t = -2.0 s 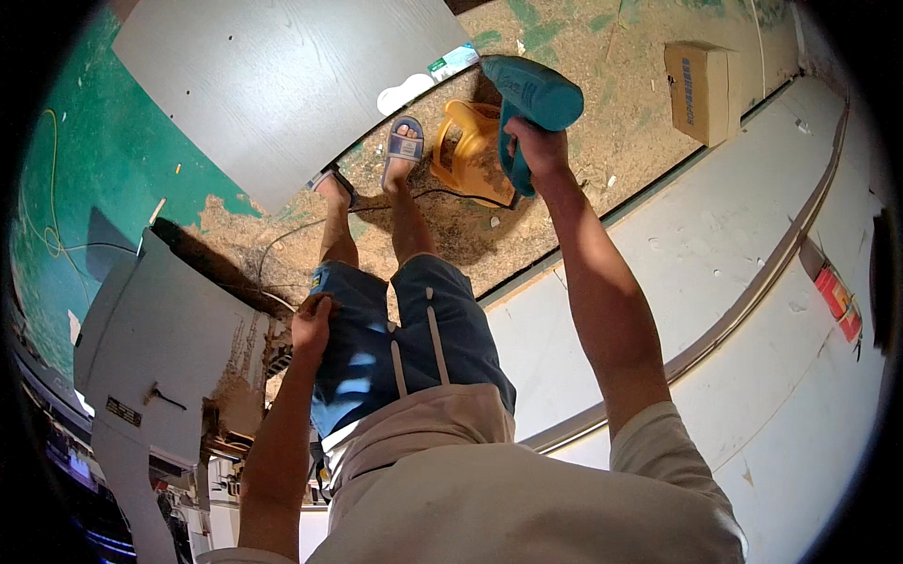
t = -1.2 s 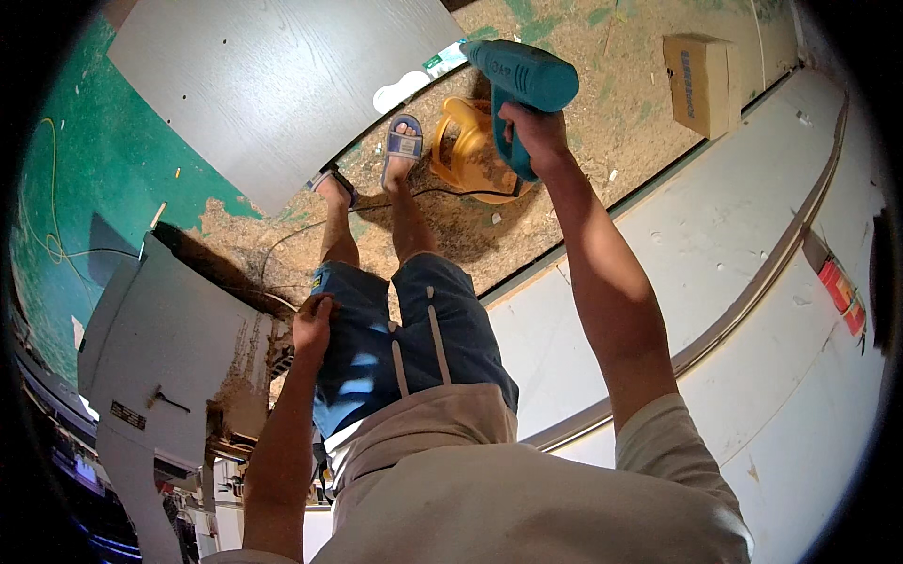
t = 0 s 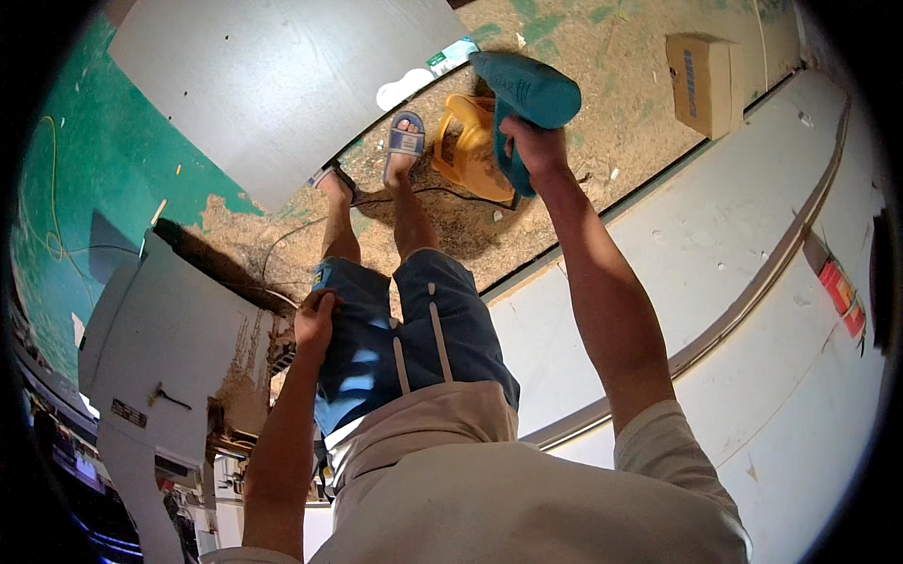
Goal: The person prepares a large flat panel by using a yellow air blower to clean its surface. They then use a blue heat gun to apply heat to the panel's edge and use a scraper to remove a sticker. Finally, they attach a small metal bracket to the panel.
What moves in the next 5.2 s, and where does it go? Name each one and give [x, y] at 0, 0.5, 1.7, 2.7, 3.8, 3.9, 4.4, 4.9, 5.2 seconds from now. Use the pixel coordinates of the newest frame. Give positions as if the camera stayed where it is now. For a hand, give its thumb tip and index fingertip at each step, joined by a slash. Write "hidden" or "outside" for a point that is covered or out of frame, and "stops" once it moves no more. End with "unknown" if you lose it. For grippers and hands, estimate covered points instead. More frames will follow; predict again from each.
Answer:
teal heat gun: [526, 96] [515, 96] [532, 213] [512, 166] [503, 131] stops
white rounded sticker: [404, 89] [404, 89] [404, 89] [407, 86] [414, 83] [413, 83] [421, 87] [443, 97] [433, 113]
left hand: [329, 294]/[334, 292] [329, 295]/[334, 293] [314, 253]/[316, 255] [395, 115]/[379, 100] [395, 113]/[389, 114] [399, 114]/[392, 116] [429, 112]/[420, 120] [444, 130]/[435, 137] [408, 129]/[418, 132]
right hand: [503, 124]/[506, 124] [497, 127]/[501, 126] [512, 231]/[512, 223] [491, 178]/[490, 185] [435, 138]/[430, 141] [429, 120]/[423, 127] [427, 96]/[412, 110] [440, 109]/[429, 117] [425, 136]/[427, 144]

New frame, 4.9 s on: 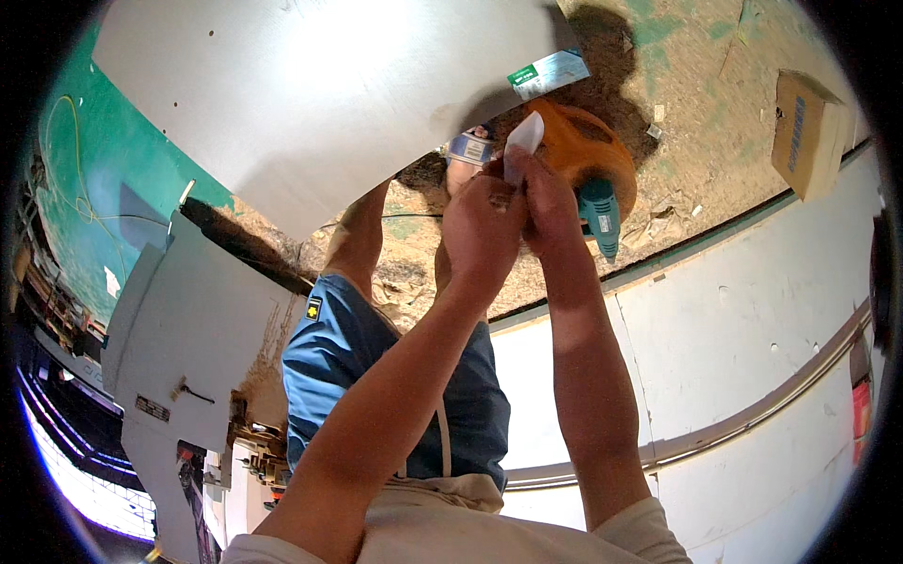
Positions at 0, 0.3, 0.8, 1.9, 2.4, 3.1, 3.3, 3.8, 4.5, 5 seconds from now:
white rounded sticker: [523, 140] [504, 169] [440, 180] hidden hidden hidden [465, 224] [487, 177] [501, 162] hidden
green and blue rectangular sticker: [547, 73] [547, 73] [547, 73] [535, 77] [532, 76] [526, 75] [527, 76] [526, 82] [519, 104] hidden
left hand: [518, 187]/[505, 190] [467, 183]/[482, 179] [447, 181]/[458, 183] [468, 230]/[471, 207] [480, 179]/[488, 175] [476, 193]/[480, 186] [485, 184]/[490, 178] [514, 132]/[518, 135] [504, 106]/[526, 119] [493, 169]/[497, 150]
right hand: [517, 152]/[500, 157] [490, 193]/[492, 197] [571, 95]/[574, 86] [567, 62]/[567, 53] [565, 74]/[568, 70] [556, 60]/[563, 50] [556, 65]/[565, 53] [556, 93]/[568, 79] [529, 153]/[543, 129] [492, 230]/[502, 213]

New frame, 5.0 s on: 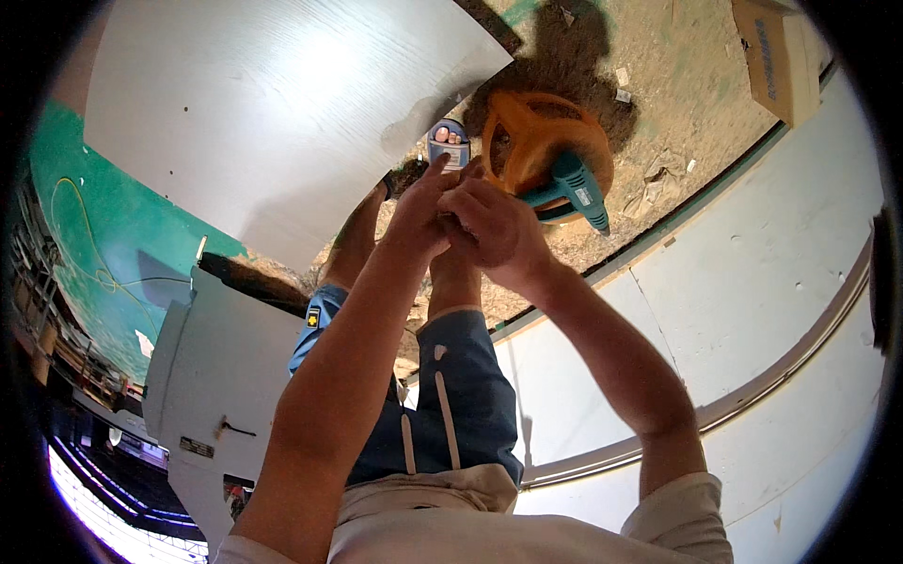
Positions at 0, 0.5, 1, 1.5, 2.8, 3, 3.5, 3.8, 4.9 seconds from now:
thin metal scraper blade: hidden hidden hidden hidden hidden hidden [188, 511] [159, 464] [461, 203]
left hand: [453, 170]/[456, 152] [410, 208]/[450, 212] [191, 476]/[184, 472] [142, 464]/[131, 458] [177, 451]/[173, 435] [154, 436]/[156, 414] [121, 402]/[111, 374] [117, 353]/[108, 328] [296, 212]/[297, 194]
right hand: [448, 225]/[451, 207] [430, 265]/[434, 247] [181, 528]/[149, 507] [178, 537]/[151, 507] [199, 527]/[200, 522] [213, 525]/[211, 517] [184, 506]/[189, 506] [154, 470]/[159, 465] [467, 232]/[475, 219]

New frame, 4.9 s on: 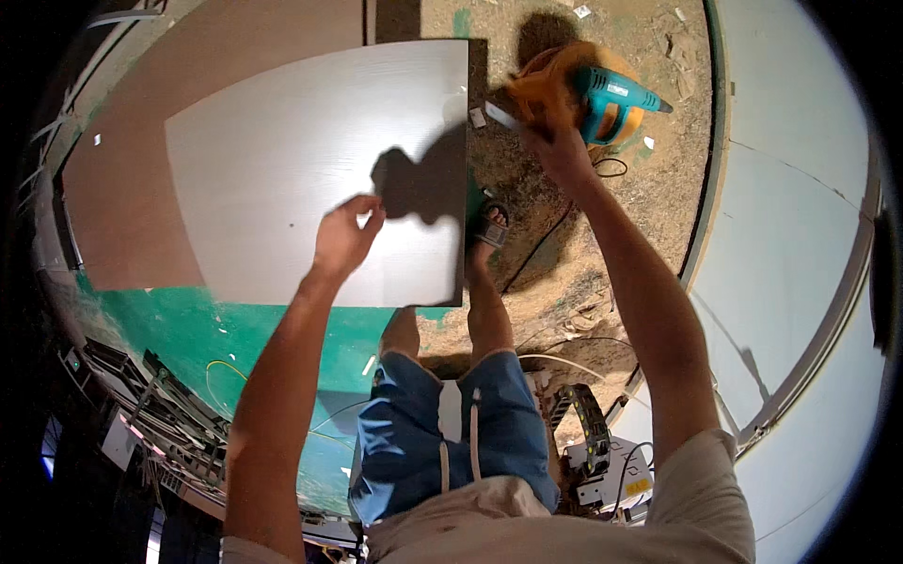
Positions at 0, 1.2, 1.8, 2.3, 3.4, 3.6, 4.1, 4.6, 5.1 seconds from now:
thin metal scraper blade: [502, 117] [458, 81] [456, 77] [455, 75] [454, 86] [453, 88] [457, 92] [247, 483] outside
left hand: [380, 208]/[375, 198] [438, 79]/[437, 75] [436, 76]/[436, 73] [437, 72]/[432, 69] [434, 73]/[431, 72] [438, 86]/[434, 83] [437, 126]/[446, 132] [295, 520]/[301, 502] [343, 545]/[327, 535]
right hand: [527, 133]/[528, 122] [476, 72]/[468, 67] [479, 70]/[471, 64] [476, 63]/[471, 61] [478, 64]/[472, 62] [479, 80]/[474, 75] [489, 128]/[487, 121] [319, 516]/[309, 493] outside

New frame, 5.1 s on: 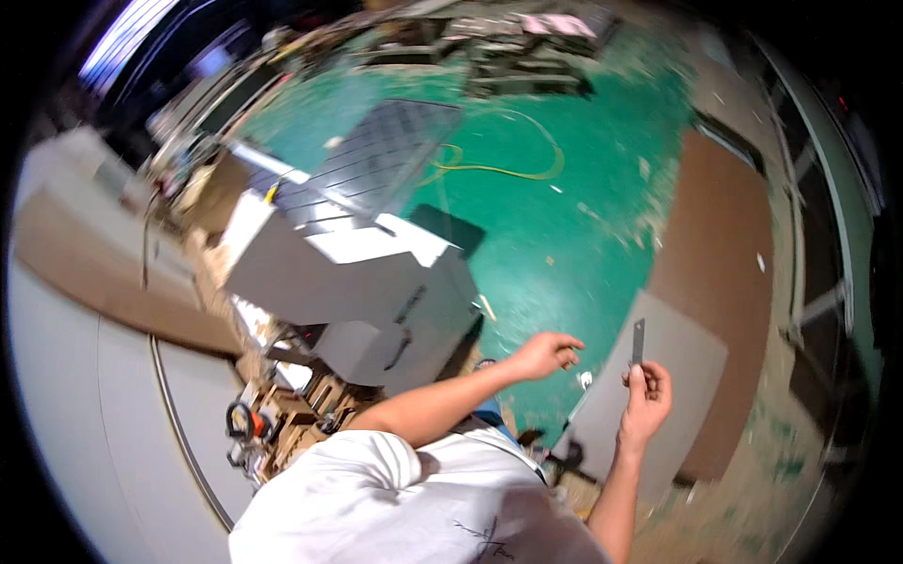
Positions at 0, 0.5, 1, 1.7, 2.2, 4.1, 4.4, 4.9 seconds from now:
large grey wood-grain panel: [656, 395] [656, 395] [656, 395] [656, 395] [656, 395] [634, 411] [640, 383] [569, 292]
thin metal scraper blade: [638, 343] [386, 173] [266, 155] [221, 150] hidden hidden hidden hidden
left hand: [576, 359]/[583, 349] [470, 285]/[470, 279] [434, 230]/[439, 233] [476, 348]/[482, 362] [542, 295]/[552, 295] [689, 311]/[673, 313] [719, 293]/[709, 291] [736, 331]/[733, 339]
right hand: [636, 368]/[641, 363] [398, 176]/[400, 170] [277, 154]/[277, 152] [232, 145]/[231, 144] [206, 180]/[201, 181] [561, 470]/[538, 467] [565, 429]/[542, 410] [508, 177]/[518, 179]

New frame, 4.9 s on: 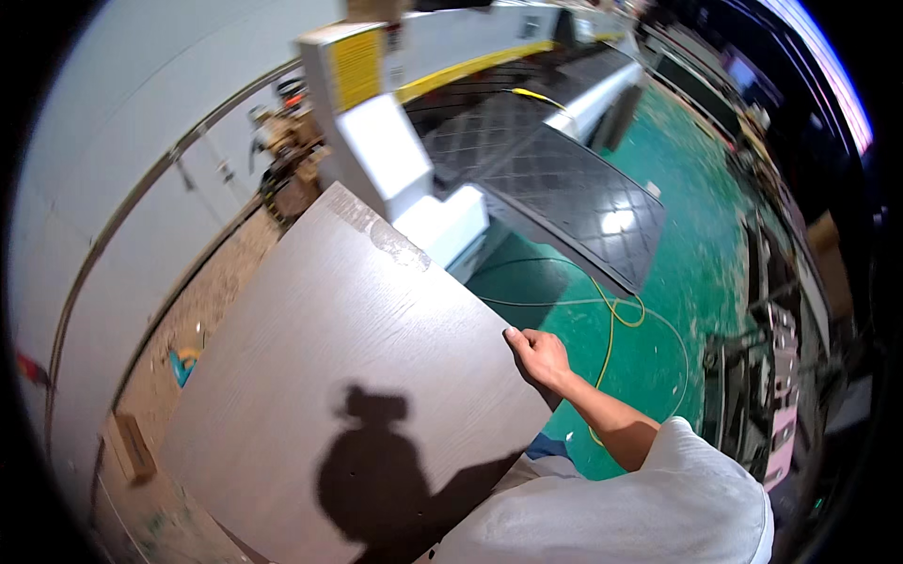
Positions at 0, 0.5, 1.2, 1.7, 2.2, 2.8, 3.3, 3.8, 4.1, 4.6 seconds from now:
large grey wood-grain panel: [353, 388] [594, 319] [609, 215] [610, 192] [596, 190] [597, 190] [598, 206] [625, 130] stops
large clear plastic bottle with blue cap: outside outside outside outside outside outside outside outside [602, 28] [630, 86]
left hand: [264, 558]/[273, 557] [408, 440]/[407, 444] [531, 353]/[524, 365] [631, 336]/[627, 370] [613, 316]/[602, 334] [658, 229]/[654, 234] [660, 237]/[665, 258] [614, 143]/[609, 149] [623, 78]/[612, 77] [641, 89]/[627, 79]
right hand: [511, 330]/[522, 351] [678, 303]/[677, 321] [665, 207]/[668, 216] [635, 175]/[638, 185] [650, 188]/[651, 196] [621, 149]/[619, 153] [607, 48]/[596, 48] outside [596, 35]/[585, 30] [622, 97]/[606, 108]

